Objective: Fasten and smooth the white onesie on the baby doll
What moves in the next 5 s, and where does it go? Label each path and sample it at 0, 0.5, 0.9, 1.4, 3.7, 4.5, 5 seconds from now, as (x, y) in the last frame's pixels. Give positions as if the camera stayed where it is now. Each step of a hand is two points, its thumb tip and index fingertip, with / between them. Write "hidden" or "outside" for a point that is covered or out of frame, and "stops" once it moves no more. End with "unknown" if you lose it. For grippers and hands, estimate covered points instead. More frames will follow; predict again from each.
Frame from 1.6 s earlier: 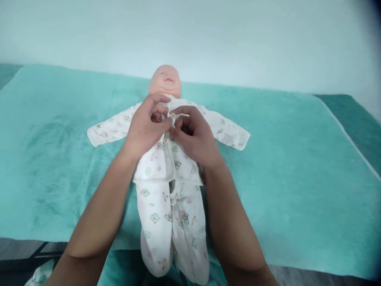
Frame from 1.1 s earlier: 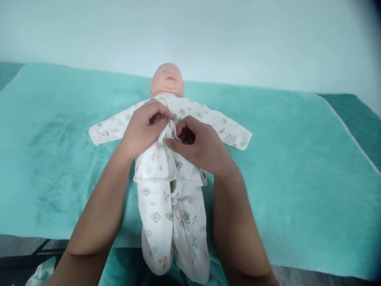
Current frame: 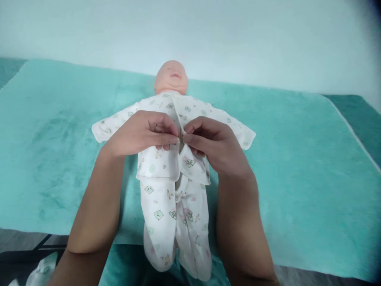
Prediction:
left hand: (179, 140)/(177, 139) (180, 136)/(175, 133) (180, 137)/(176, 131) (180, 139)/(177, 130) (129, 150)/(154, 147) (170, 109)/(178, 97) (170, 110)/(178, 97)
right hand: (183, 136)/(188, 138) (183, 132)/(184, 138) (176, 145)/(182, 135) (173, 145)/(181, 137) unknown

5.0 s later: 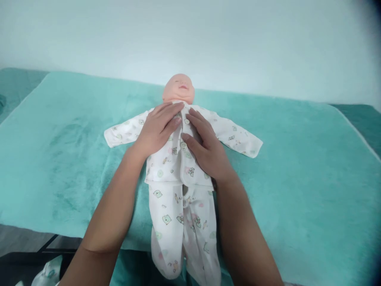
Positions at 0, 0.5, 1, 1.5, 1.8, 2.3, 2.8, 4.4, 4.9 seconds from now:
baby doll in white printed onesie: (181, 166) (182, 166) (182, 166) (182, 166) (182, 165) (180, 164) (179, 158) (181, 162) (181, 160)
left hand: (180, 119)/(187, 107) (180, 118)/(185, 108) (181, 117)/(185, 107) (181, 118)/(187, 110) (179, 118)/(184, 109) (163, 119)/(168, 109) (114, 142)/(110, 131) (97, 136)/(85, 120) (103, 144)/(110, 131)
right hand: (183, 136)/(183, 113) (186, 125)/(184, 110) (185, 117)/(179, 108) (183, 117)/(180, 104) (183, 119)/(181, 104) (198, 115)/(192, 105) (236, 140)/(245, 131) (250, 139)/(252, 134) (235, 144)/(241, 131)

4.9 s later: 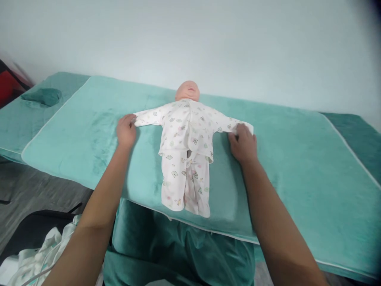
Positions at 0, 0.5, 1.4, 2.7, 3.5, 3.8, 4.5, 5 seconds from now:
baby doll in white printed onesie: (188, 143) (187, 142) (188, 149) (187, 133) stops
left hand: (131, 126)/(136, 118) (137, 157)/(141, 148) (161, 214)/(166, 213) (177, 136)/(171, 123) (165, 212)/(168, 199) (153, 284)/(165, 274) (162, 252)/(165, 256) (163, 251)/(164, 255)
right hand: (231, 134)/(237, 125) (207, 178)/(210, 162) (205, 222)/(205, 226) (198, 130)/(206, 120) (194, 215)/(202, 197) (187, 265)/(177, 258) (170, 244)/(166, 236) (169, 238)/(166, 237)

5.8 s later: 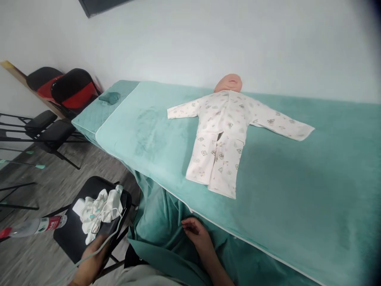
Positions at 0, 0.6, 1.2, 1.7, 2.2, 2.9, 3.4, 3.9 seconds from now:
baby doll in white printed onesie: (221, 130) (221, 130) (221, 130) (221, 130) (221, 130) (220, 137) (216, 141) (217, 142)
crumpled white garment with teal prints: (100, 210) (105, 209) (128, 222) (168, 245) (232, 203) (319, 148) stops
left hand: (110, 239)/(112, 240) (108, 207)/(104, 197) unknown
right hand: (183, 229)/(183, 224) (185, 225)/(185, 223) (185, 223)/(185, 225) outside/(165, 234) unknown

